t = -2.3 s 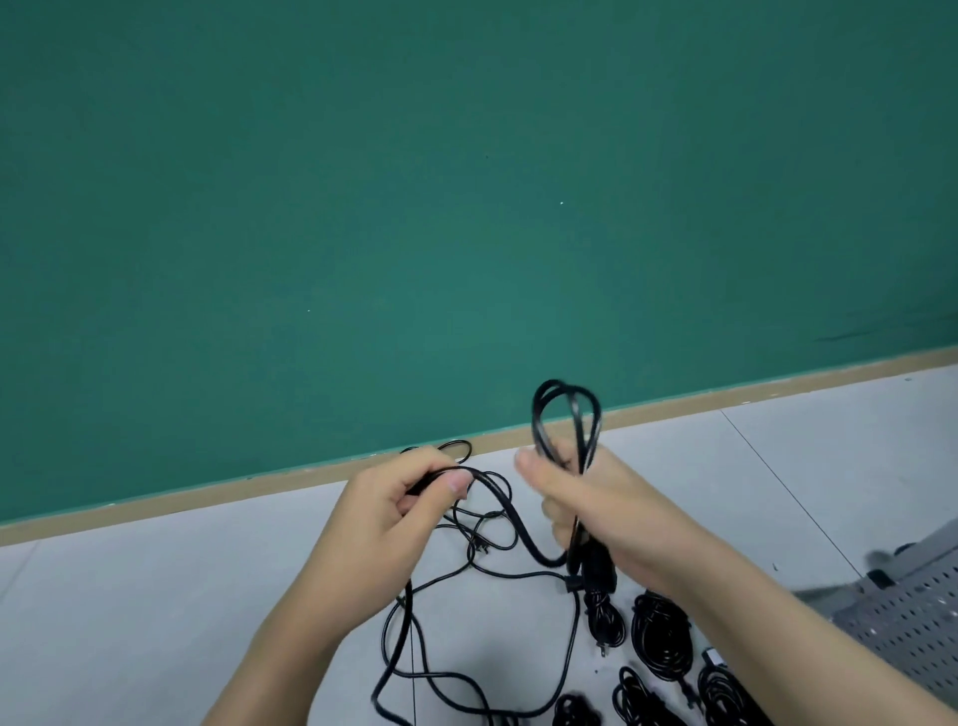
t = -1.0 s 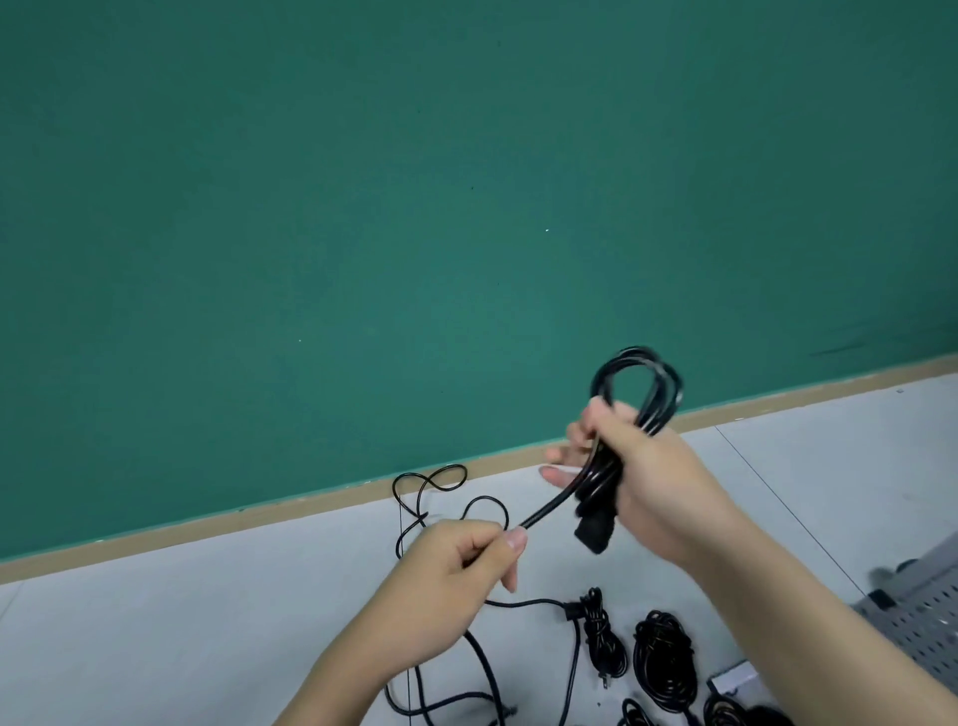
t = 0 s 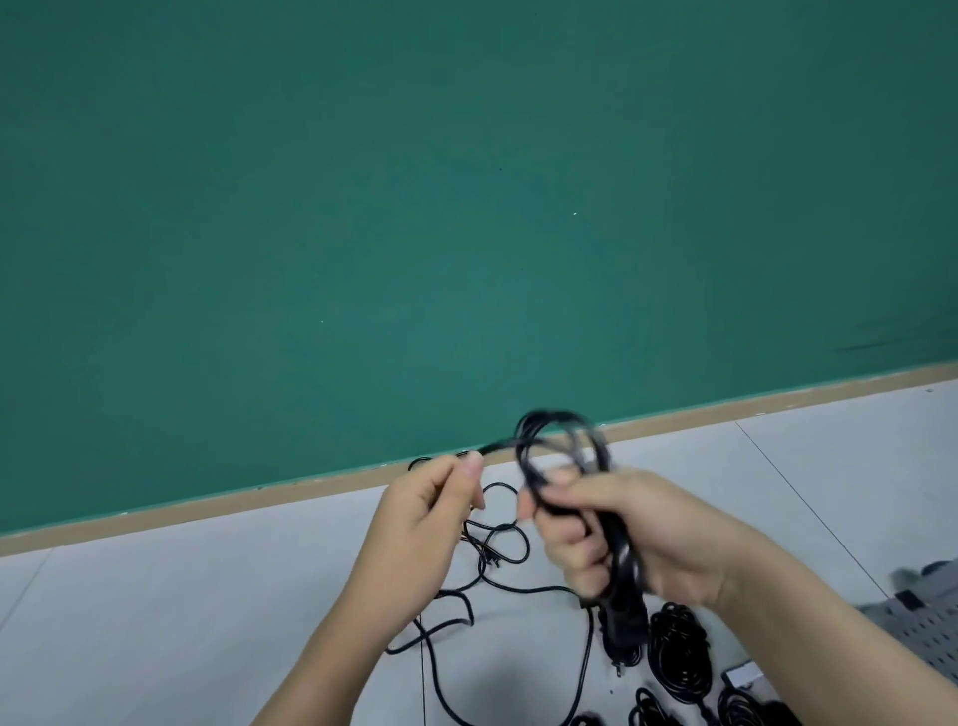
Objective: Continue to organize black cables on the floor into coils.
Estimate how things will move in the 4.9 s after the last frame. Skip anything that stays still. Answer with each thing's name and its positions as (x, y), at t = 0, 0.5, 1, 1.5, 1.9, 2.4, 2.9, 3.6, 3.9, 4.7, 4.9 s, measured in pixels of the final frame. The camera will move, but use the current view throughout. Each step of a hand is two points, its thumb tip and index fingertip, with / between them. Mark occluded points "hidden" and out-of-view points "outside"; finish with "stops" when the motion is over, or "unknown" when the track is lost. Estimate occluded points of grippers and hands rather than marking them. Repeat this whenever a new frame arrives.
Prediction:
long black power cable: (602, 494) (579, 480) (660, 422) (594, 453) (549, 530) (574, 470) (600, 437) (516, 520) (529, 503) (556, 465) (574, 444)
left hand: (478, 450)/(472, 508) (549, 522)/(531, 578) (506, 494)/(479, 534) (466, 454)/(475, 488) (481, 438)/(447, 505) (538, 475)/(532, 544) (547, 483)/(531, 571) (515, 500)/(494, 537) (503, 462)/(473, 520) (523, 475)/(528, 571) (533, 481)/(549, 566)
right hand: (533, 496)/(525, 513) (545, 456)/(522, 475) (621, 369)/(624, 365) (524, 508)/(534, 477) (522, 550)/(490, 565) (534, 461)/(500, 457) (560, 410)/(558, 396) (473, 597)/(468, 568) (518, 555)/(476, 543) (511, 483)/(500, 473) (528, 441)/(541, 434)

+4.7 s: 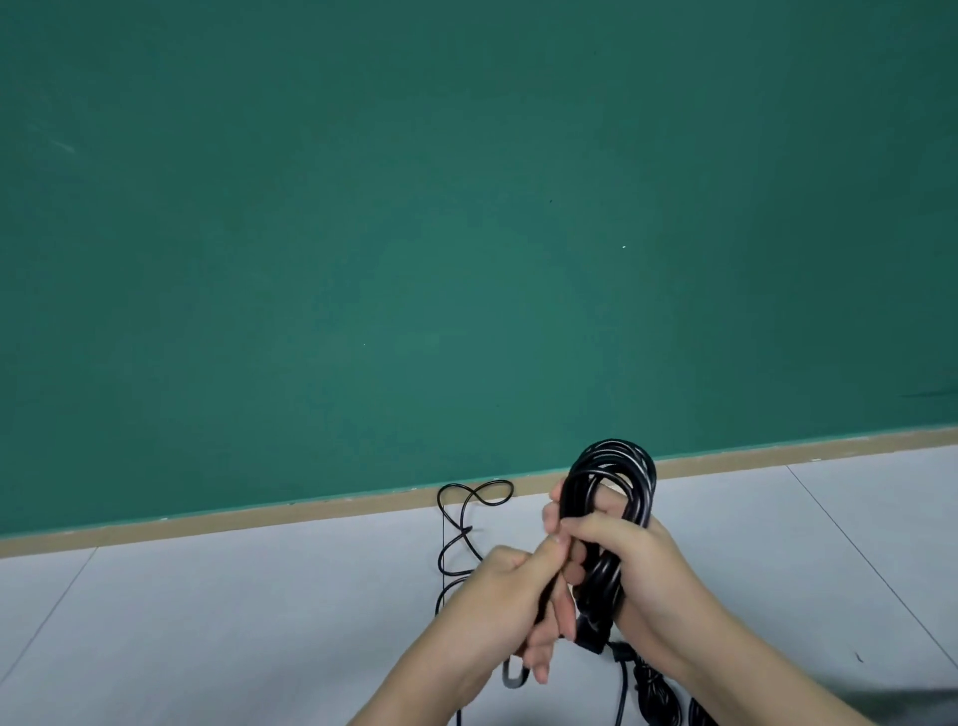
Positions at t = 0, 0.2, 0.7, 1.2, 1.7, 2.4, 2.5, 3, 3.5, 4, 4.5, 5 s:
long black power cable: (606, 516) (627, 495) (657, 485) (619, 596) (759, 504) (780, 553) (738, 565) (685, 641) (627, 507) (658, 530) (709, 515) (639, 637)
left hand: (570, 524)/(574, 631) (580, 532)/(596, 627) (526, 594)/(506, 630) (606, 541)/(554, 594) (627, 547)/(624, 637) (688, 584)/(661, 615) (674, 571)/(644, 597) (690, 608)/(547, 585) (552, 541)/(581, 626) (620, 541)/(621, 681) (581, 602)/(566, 636) (605, 582)/(483, 630)
right hand: (557, 532)/(545, 520) (576, 488)/(591, 481) (588, 493)/(610, 513) (608, 672)/(552, 661) (731, 518)/(658, 468) (743, 476)/(689, 487) (702, 524)/(645, 515) (684, 722)/(607, 705) (618, 553)/(534, 509) (622, 538)/(582, 474) (664, 515)/(613, 478) outside/(570, 686)

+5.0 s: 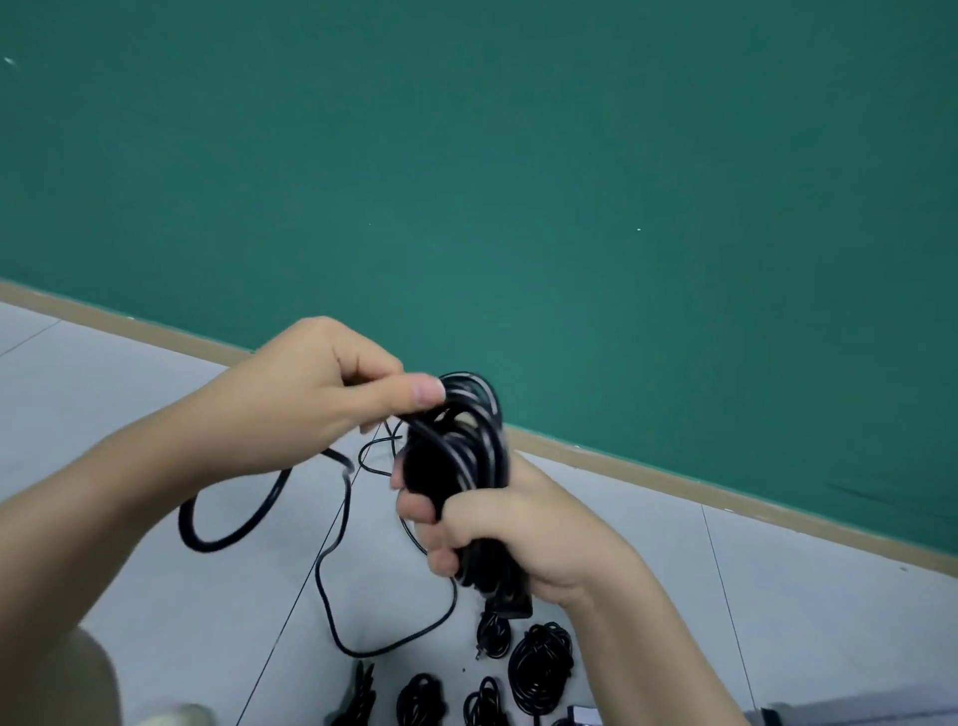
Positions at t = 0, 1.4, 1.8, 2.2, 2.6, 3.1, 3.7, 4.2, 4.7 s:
long black power cable: (467, 467) (592, 429) (655, 417) (589, 400) (560, 399) (554, 404) (553, 401) (415, 446) (468, 424)
left hand: (450, 389)/(347, 416) (509, 457)/(458, 501) (460, 456)/(432, 510) (476, 558)/(377, 545) (409, 367)/(355, 422) (425, 387)/(402, 441) (435, 486)/(401, 498) (429, 415)/(404, 430) (399, 346)/(362, 400)
right hand: (434, 540)/(399, 491) (572, 402)/(574, 368) (651, 395)/(651, 370) (561, 386)/(572, 352) (527, 396)/(534, 363) (538, 397)/(543, 368) (520, 383)/(530, 379) (348, 498)/(352, 462) (423, 442)/(394, 396)

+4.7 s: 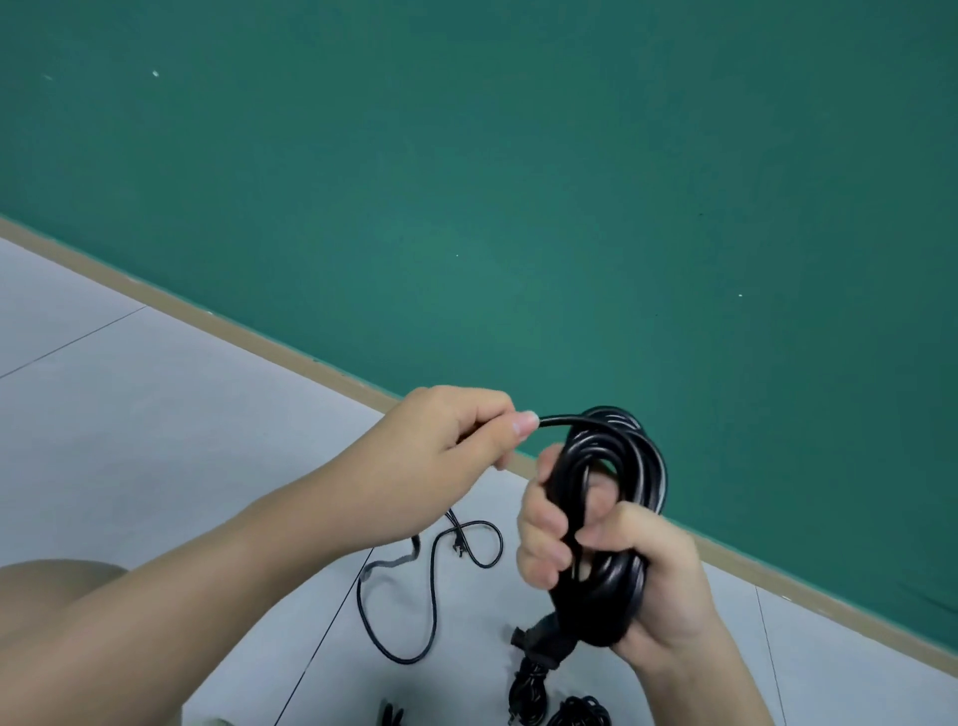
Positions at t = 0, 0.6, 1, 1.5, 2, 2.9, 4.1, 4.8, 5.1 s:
long black power cable: (606, 516) (587, 509) (598, 505) (704, 486) (594, 494) (634, 509) (637, 500) (707, 519) (699, 533)
left hand: (531, 416)/(487, 468) (546, 486)/(519, 545) (563, 473)/(515, 556) (537, 521)/(483, 550) (548, 466)/(529, 490) (552, 481)/(537, 560) (578, 484)/(560, 530) (595, 504)/(559, 577) (617, 524)/(578, 590)
right hand: (556, 529)/(524, 472) (545, 510)/(513, 476) (562, 475)/(548, 475) (681, 439)/(692, 455) (528, 524)/(527, 510) (628, 526)/(564, 461) (549, 541)/(583, 540) (706, 516)/(655, 471) (714, 500)/(649, 450)

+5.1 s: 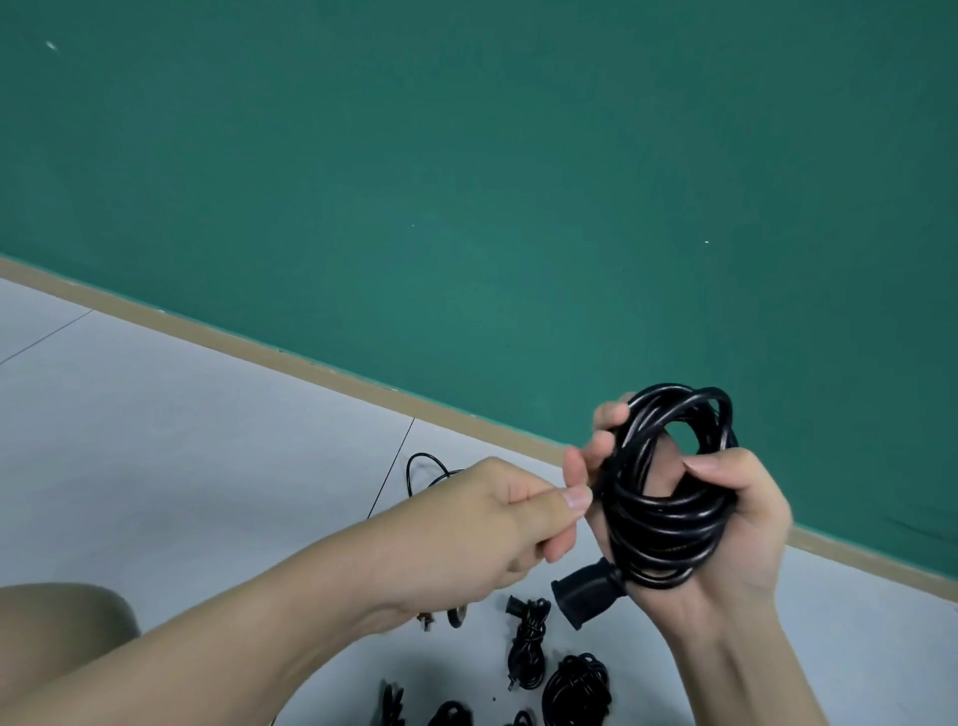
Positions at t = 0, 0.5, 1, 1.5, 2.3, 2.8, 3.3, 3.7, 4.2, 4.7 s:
long black power cable: (666, 491) (713, 487) (769, 449) (653, 444) (635, 489) (608, 480) (701, 447) (667, 451) (542, 535) (692, 507)
left hand: (583, 490)/(544, 563) (596, 490)/(549, 566) (572, 504)/(525, 557) (522, 462)/(504, 488) (506, 399)/(490, 452) (534, 458)/(507, 531) (545, 482)/(486, 540) (504, 441)/(476, 479) (546, 533)/(467, 503) (524, 419)/(496, 478)
right hand: (679, 454)/(611, 409) (691, 441)/(648, 386) (717, 460)/(697, 427) (579, 462)/(605, 483) (637, 489)/(585, 433) (557, 497)/(525, 457) (709, 399)/(700, 408) (652, 405)/(621, 412) (480, 578)/(460, 534) (684, 474)/(630, 434)

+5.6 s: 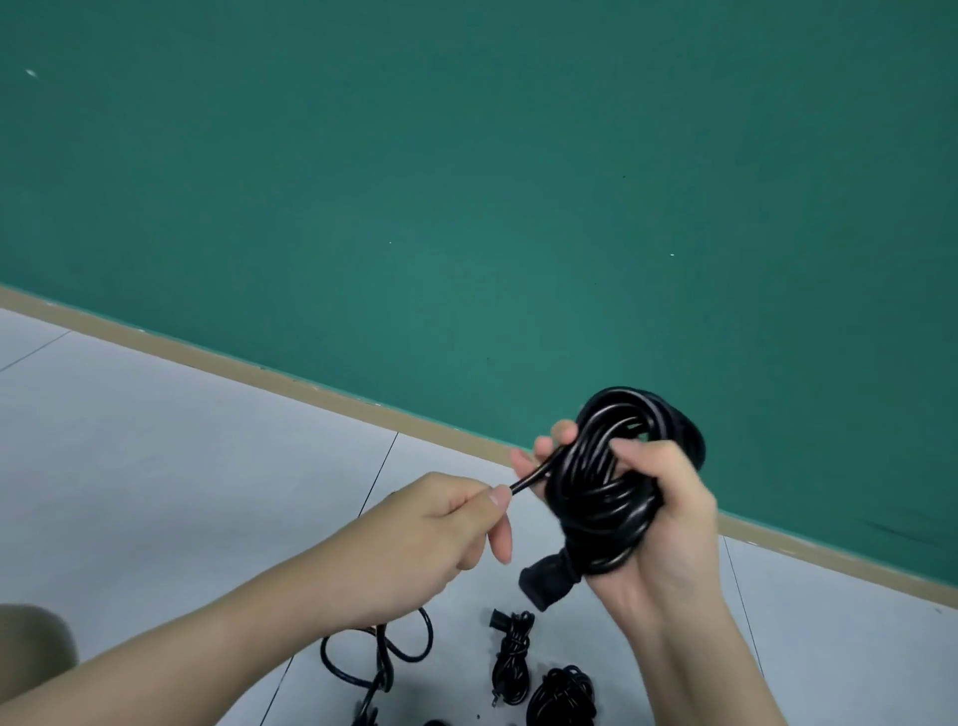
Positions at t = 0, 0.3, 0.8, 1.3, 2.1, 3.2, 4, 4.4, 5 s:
long black power cable: (614, 479) (660, 462) (711, 447) (578, 462) (615, 446) (578, 474) (535, 481) (506, 481) (577, 475)
left hand: (502, 484)/(503, 558) (516, 481)/(495, 535) (502, 443)/(497, 471) (495, 450)/(485, 490) (471, 462)/(429, 484) (535, 505)/(507, 572) (523, 537)/(496, 462) (514, 558)/(466, 504) (524, 497)/(436, 551)
right hand: (598, 447)/(568, 440) (664, 413)/(648, 413) (695, 406)/(695, 413) (497, 506)/(526, 494) (561, 484)/(588, 491) (561, 472)/(511, 443) (489, 482)/(476, 460) (462, 480)/(439, 474) (578, 420)/(548, 405)

